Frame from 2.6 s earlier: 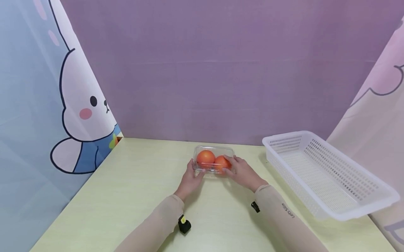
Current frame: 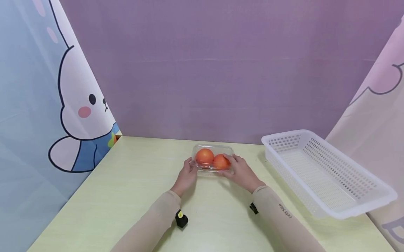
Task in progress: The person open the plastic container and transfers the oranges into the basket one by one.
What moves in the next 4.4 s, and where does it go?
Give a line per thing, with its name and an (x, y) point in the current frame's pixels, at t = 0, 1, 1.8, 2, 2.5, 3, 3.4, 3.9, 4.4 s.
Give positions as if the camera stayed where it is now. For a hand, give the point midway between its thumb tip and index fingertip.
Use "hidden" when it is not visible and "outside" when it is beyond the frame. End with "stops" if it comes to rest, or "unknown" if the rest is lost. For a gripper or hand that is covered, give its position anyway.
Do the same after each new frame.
right hand: (220, 164) (223, 162) (224, 160) (224, 160) (226, 159) (226, 158) (228, 154) (229, 149) (230, 148)

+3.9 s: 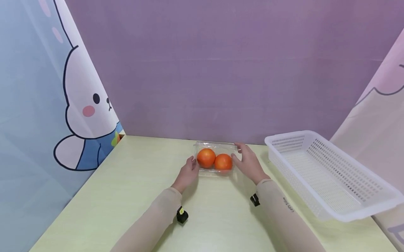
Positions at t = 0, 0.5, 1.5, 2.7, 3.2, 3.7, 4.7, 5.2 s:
right hand: (232, 149) (233, 149) (235, 156) (236, 162) (236, 163) (237, 163) (236, 160) (225, 161)

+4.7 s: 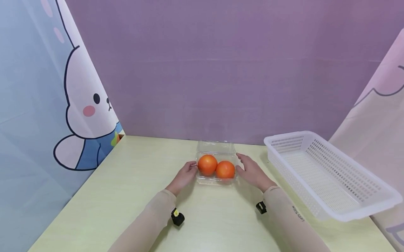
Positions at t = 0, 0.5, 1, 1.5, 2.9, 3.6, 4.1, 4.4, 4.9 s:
right hand: (235, 160) (225, 161) (222, 166) (220, 168) (217, 170) (217, 168) (218, 166) stops

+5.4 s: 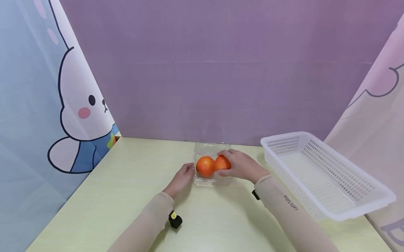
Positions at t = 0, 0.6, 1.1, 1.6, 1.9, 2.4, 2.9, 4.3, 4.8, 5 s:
orange: (223, 165) (226, 163) (232, 163) (239, 160) (245, 155) (255, 150) (266, 146) (293, 150) (295, 153) (295, 154)
right hand: (217, 165) (220, 163) (226, 163) (233, 159) (239, 155) (249, 149) (261, 144) (288, 146) (290, 150) (290, 151)

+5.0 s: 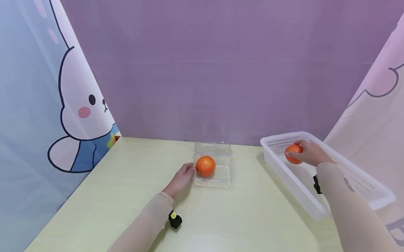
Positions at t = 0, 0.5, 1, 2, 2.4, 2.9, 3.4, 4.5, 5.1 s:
orange: (294, 154) (300, 156) (306, 161) (309, 166) stops
right hand: (290, 151) (296, 152) (302, 158) (307, 163) (308, 161) (309, 160) (310, 158) (304, 147) (299, 140)

